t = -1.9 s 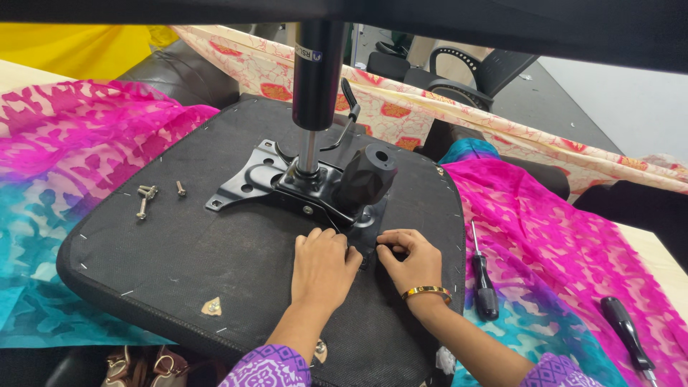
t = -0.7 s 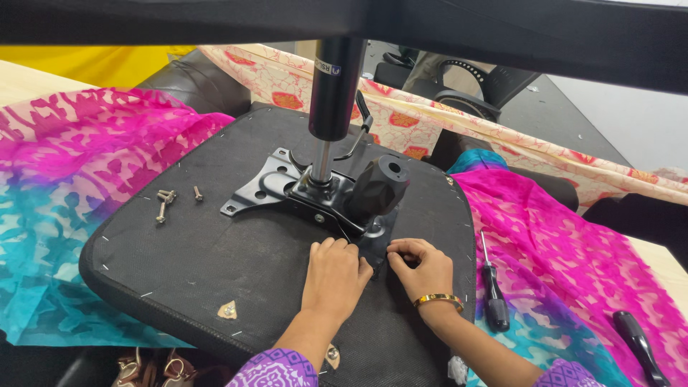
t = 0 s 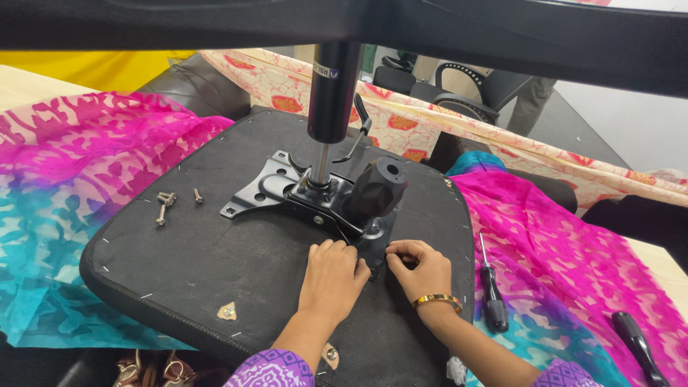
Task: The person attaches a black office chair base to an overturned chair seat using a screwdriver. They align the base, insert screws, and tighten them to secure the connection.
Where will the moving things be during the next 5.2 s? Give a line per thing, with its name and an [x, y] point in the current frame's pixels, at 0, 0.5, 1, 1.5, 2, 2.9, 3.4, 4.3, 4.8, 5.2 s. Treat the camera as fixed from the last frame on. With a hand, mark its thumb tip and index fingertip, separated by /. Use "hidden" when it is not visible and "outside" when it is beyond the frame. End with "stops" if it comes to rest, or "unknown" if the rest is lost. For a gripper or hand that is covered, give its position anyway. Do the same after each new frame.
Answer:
left hand: [364, 260]/[353, 268] [367, 260]/[353, 268] [281, 214]/[267, 205] [209, 208]/[201, 186] [223, 237]/[219, 207] [336, 284]/[328, 244] [323, 285]/[316, 234] [290, 239]/[256, 198] [299, 243]/[260, 199] [300, 244]/[262, 201]
right hand: [390, 254]/[390, 249] [391, 254]/[390, 248] [392, 254]/[391, 250] [391, 254]/[390, 250] [392, 253]/[391, 248] [397, 282]/[392, 252] [369, 292]/[375, 256] [373, 281]/[373, 269] [364, 278]/[374, 262] [363, 275]/[372, 261]

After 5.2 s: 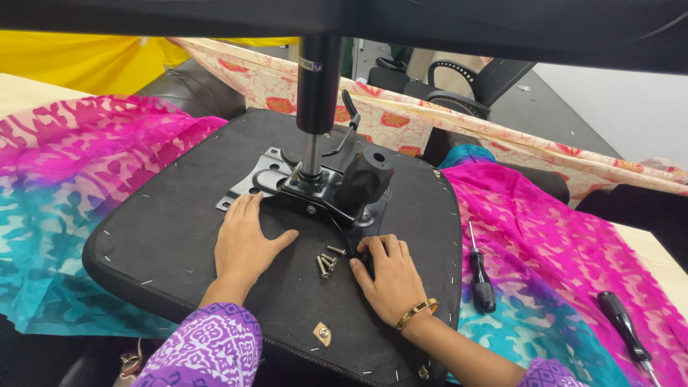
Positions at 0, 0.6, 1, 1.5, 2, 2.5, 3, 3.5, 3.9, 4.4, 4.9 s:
short silver screw: [337, 250] [337, 250] [337, 250] [341, 258] [373, 247] [365, 254] [361, 256] stops
silver screw: [327, 263] [327, 263] [327, 263] [327, 263] [328, 261] [327, 260] hidden hidden hidden hidden [227, 205]
left hand: [294, 234]/[256, 195] [293, 236]/[256, 197] [290, 239]/[254, 198] [334, 272]/[323, 254] [330, 263]/[326, 258] [329, 261]/[325, 258] [260, 201]/[256, 205] [223, 200]/[222, 197] [226, 204]/[225, 203] [227, 194]/[222, 199] [223, 192]/[216, 199]
right hand: [354, 262]/[363, 249] [353, 263]/[362, 251] [351, 269]/[356, 244] [349, 273]/[347, 261] [379, 245]/[376, 245] [370, 246]/[365, 242] [352, 259]/[363, 253] [354, 252]/[363, 251] [355, 247]/[363, 247] [360, 244]/[366, 248] [361, 245]/[365, 247]

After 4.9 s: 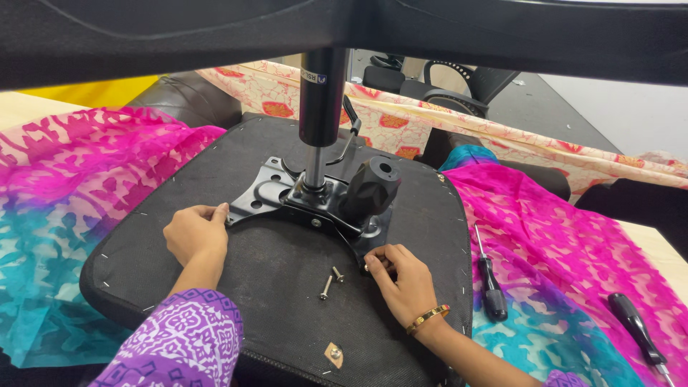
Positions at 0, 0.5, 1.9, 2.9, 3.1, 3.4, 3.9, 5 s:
left hand: [223, 208]/[216, 215] [224, 211]/[218, 216] [232, 212]/[219, 207] [226, 208]/[218, 215] [230, 208]/[220, 213] [234, 207]/[223, 212] [236, 214]/[218, 218] [232, 215]/[221, 213]

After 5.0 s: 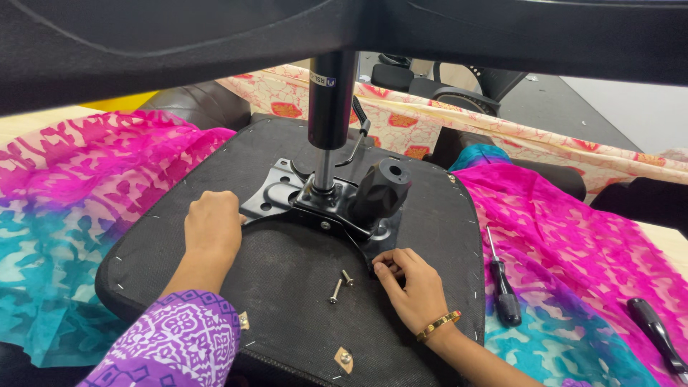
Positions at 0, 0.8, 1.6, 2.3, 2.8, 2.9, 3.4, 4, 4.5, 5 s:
short silver screw: [347, 277] [347, 277] [347, 277] hidden hidden hidden [358, 276] [374, 266] hidden hidden
long silver screw: [337, 290] [337, 290] hidden hidden hidden hidden hidden hidden [344, 276] [347, 274]
left hand: [243, 217]/[231, 215] [242, 213]/[242, 211] [364, 286]/[350, 260] [361, 291]/[358, 286] [352, 286]/[354, 275] [351, 284]/[351, 274] [358, 277]/[356, 273] [368, 269]/[362, 258] [348, 251]/[342, 244] [351, 251]/[343, 245]
right hand: [379, 265]/[380, 265] [374, 270]/[378, 263] [372, 264]/[389, 268] [374, 266]/[387, 266] [379, 263]/[379, 259] [376, 266]/[382, 263] [369, 290]/[360, 265] [385, 266]/[374, 255] [412, 195]/[414, 189] [408, 203]/[411, 201]

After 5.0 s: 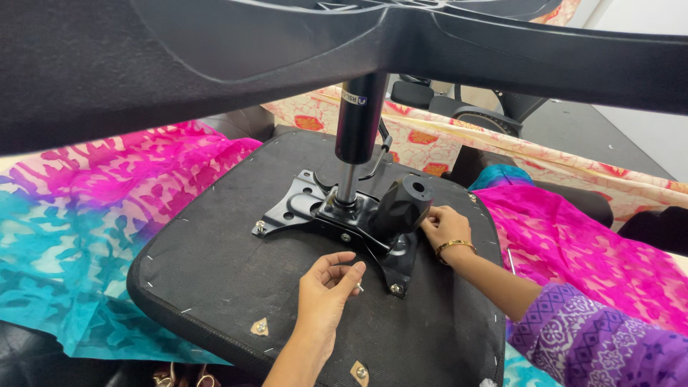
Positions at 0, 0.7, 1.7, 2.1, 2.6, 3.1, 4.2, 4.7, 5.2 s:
long silver screw: [359, 287] [364, 288] [360, 293] [364, 291] hidden hidden hidden [358, 263] [358, 262]
left hand: [364, 265]/[355, 258] [366, 271]/[359, 260] [370, 277]/[370, 268] [366, 274]/[368, 266] [359, 274]/[369, 265] [348, 278]/[361, 264] [340, 272]/[346, 251] [349, 270]/[351, 253] [352, 271]/[353, 256]
right hand: [420, 219]/[423, 216] [414, 214]/[426, 210] [411, 213]/[420, 210] [420, 216]/[424, 220] [372, 279]/[365, 270] [359, 287]/[354, 273] [373, 286]/[365, 275] [432, 245]/[425, 231] [421, 231]/[424, 224]

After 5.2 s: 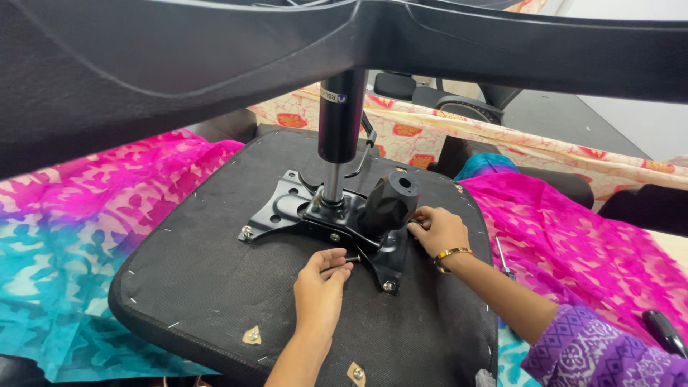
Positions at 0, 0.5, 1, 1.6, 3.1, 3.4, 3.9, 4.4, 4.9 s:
long silver screw: [349, 260] [348, 262] [351, 261] [350, 261] [346, 250] [292, 220] [278, 182] [288, 185] [288, 184]
left hand: [343, 270]/[344, 254] [344, 271]/[347, 255] [345, 272]/[350, 256] [347, 271]/[350, 257] [344, 253]/[337, 254] [296, 221]/[295, 212] [281, 184]/[273, 180] [288, 188]/[283, 181] [290, 187]/[286, 181]
right hand: [411, 225]/[413, 218] [417, 198]/[415, 194] [420, 203]/[418, 202] [421, 208]/[419, 207] [394, 251]/[394, 252] [340, 299]/[341, 292] [325, 314]/[322, 304] [324, 311]/[323, 301] [324, 308]/[322, 298]

